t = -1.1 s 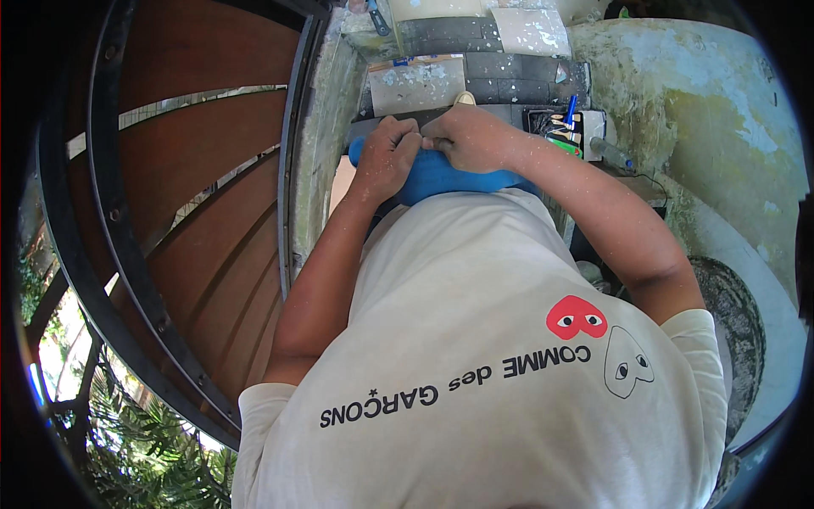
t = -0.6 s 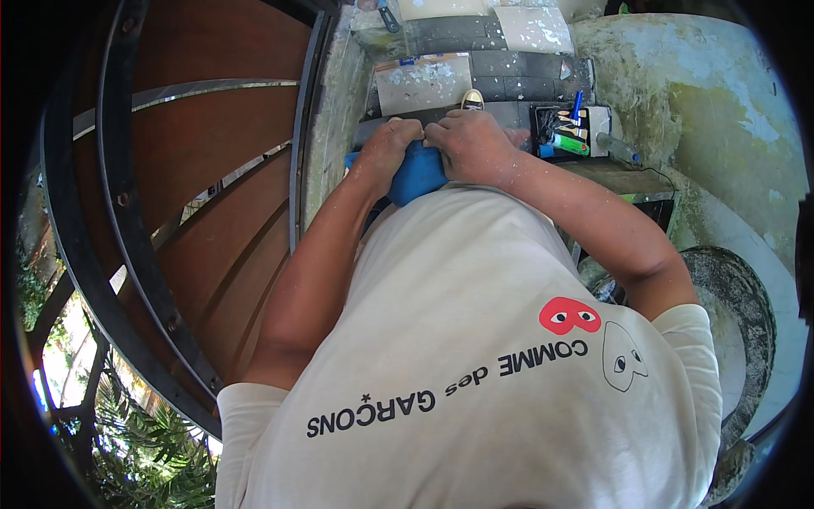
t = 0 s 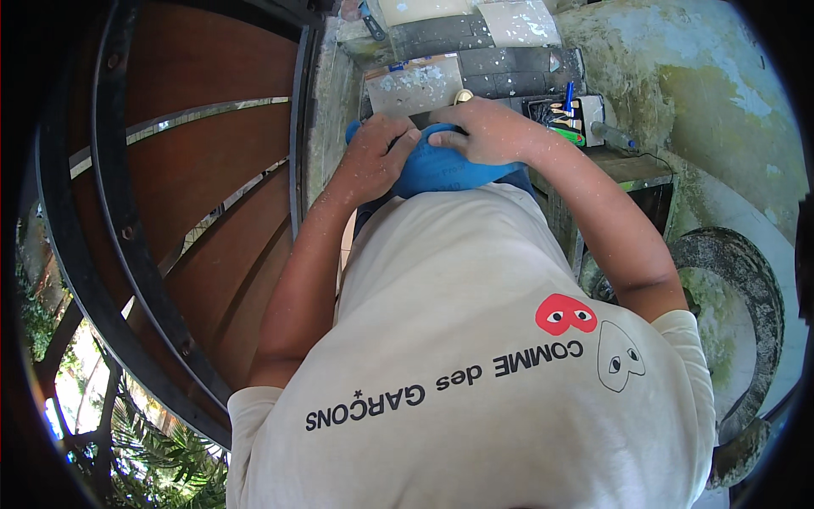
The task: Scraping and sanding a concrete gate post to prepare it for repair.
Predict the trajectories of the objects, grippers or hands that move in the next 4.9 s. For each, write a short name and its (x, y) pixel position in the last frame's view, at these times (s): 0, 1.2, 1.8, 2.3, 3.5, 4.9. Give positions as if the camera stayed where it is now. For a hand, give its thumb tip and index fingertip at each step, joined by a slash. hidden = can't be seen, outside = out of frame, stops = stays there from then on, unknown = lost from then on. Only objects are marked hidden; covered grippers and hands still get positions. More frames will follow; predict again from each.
blue-backed sandpaper sheet: (435, 163) (443, 148) (461, 147) (503, 121) (503, 121) (497, 126)
left hand: (412, 131)/(407, 137) (423, 101)/(410, 106) (454, 103)/(465, 115) (488, 86)/(479, 89) (495, 97)/(484, 94) (487, 112)/(486, 107)
right hand: (436, 136)/(442, 133) (428, 108)/(434, 110) (477, 121)/(457, 108) (505, 89)/(500, 89) (493, 90)/(500, 96) (471, 106)/(473, 115)

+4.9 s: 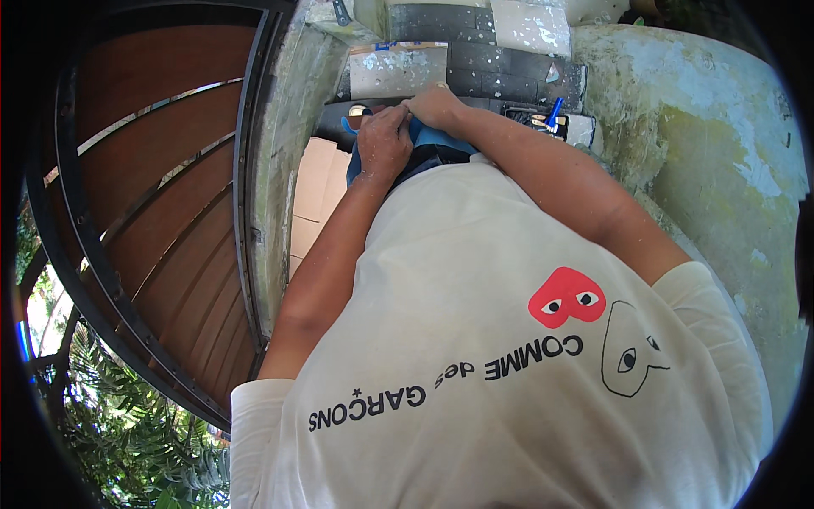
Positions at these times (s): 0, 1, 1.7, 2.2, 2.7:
blue-backed sandpaper sheet: (424, 132) (371, 110) (328, 150) (323, 158) (324, 150)
left hand: (406, 118)/(408, 113) (344, 86)/(304, 57) (329, 117)/(331, 117) (324, 116)/(333, 115) (322, 105)/(330, 113)
right hand: (403, 107)/(408, 116) (386, 80)/(384, 75) (343, 123)/(350, 119) (322, 130)/(336, 122) (325, 135)/(338, 132)

